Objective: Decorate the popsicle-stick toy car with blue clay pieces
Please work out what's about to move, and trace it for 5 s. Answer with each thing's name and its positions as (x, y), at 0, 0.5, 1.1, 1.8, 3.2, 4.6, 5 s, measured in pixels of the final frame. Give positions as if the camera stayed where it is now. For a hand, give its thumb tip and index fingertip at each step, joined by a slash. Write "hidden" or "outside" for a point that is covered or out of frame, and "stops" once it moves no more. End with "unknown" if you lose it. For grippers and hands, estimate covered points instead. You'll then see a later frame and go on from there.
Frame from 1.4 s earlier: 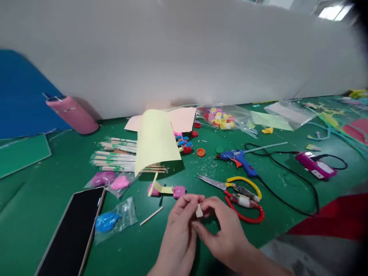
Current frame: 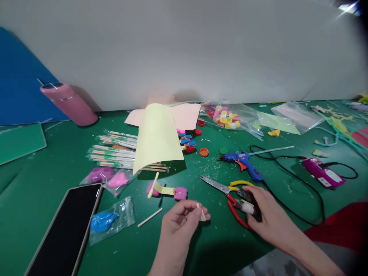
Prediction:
small bundle of wooden sticks: (202, 213) (198, 207) hidden hidden (203, 224) (185, 215) (188, 233)
red and yellow handled scissors: (236, 197) (236, 216) (235, 226) (240, 231) (247, 200) (241, 199) (241, 199)
blue hot glue gun: (241, 161) (241, 161) (241, 161) (241, 161) (241, 161) (228, 175) (225, 176)
left hand: (202, 205)/(202, 208) (200, 212)/(201, 211) (193, 218)/(200, 214) (194, 224)/(208, 222) (203, 210)/(202, 216) (177, 208)/(180, 212) (186, 219)/(188, 226)
right hand: (252, 211)/(243, 190) (241, 227)/(233, 205) (239, 251)/(231, 210) (238, 247)/(239, 234) (248, 212)/(243, 196) (236, 191)/(229, 184) (221, 197)/(220, 188)

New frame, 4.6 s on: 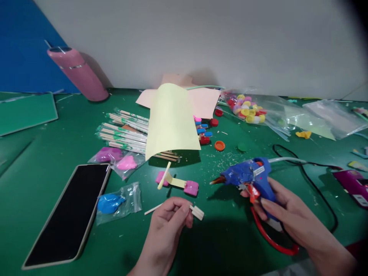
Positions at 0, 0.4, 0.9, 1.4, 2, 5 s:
small bundle of wooden sticks: (197, 212) (202, 236) hidden hidden (181, 220) (190, 220)
blue hot glue gun: (251, 176) (247, 176) (240, 191) (238, 195) (241, 195) hidden
left hand: (189, 203)/(191, 209) (201, 219)/(202, 227) unknown
right hand: (262, 197)/(250, 185) (240, 199)/(237, 188) (244, 213)/(243, 210) (243, 218)/(238, 205) (244, 217)/(238, 205) unknown

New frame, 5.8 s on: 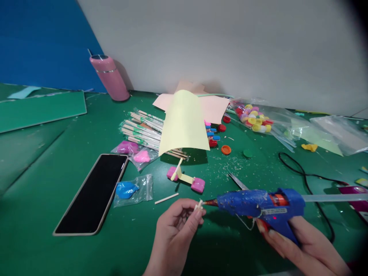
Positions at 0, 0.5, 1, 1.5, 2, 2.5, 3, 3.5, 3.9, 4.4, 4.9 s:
small bundle of wooden sticks: (199, 206) (203, 209) (202, 206) (209, 197) (204, 193) (203, 181) (202, 181) stops
blue hot glue gun: hidden (265, 206) (264, 165) (260, 167) stops
left hand: (203, 208)/(203, 210) (207, 213)/(206, 214) (205, 204)/(204, 213) (208, 196)/(210, 206) (204, 196)/(207, 200) (194, 196)/(191, 179) (194, 194)/(193, 177) (194, 194)/(194, 177) stops

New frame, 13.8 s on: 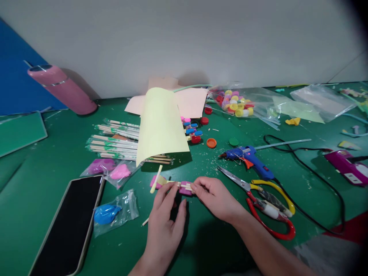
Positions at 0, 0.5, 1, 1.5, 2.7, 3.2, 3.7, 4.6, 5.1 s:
right hand: (192, 185)/(194, 197) (194, 182)/(202, 198) (191, 185)/(196, 197) stops

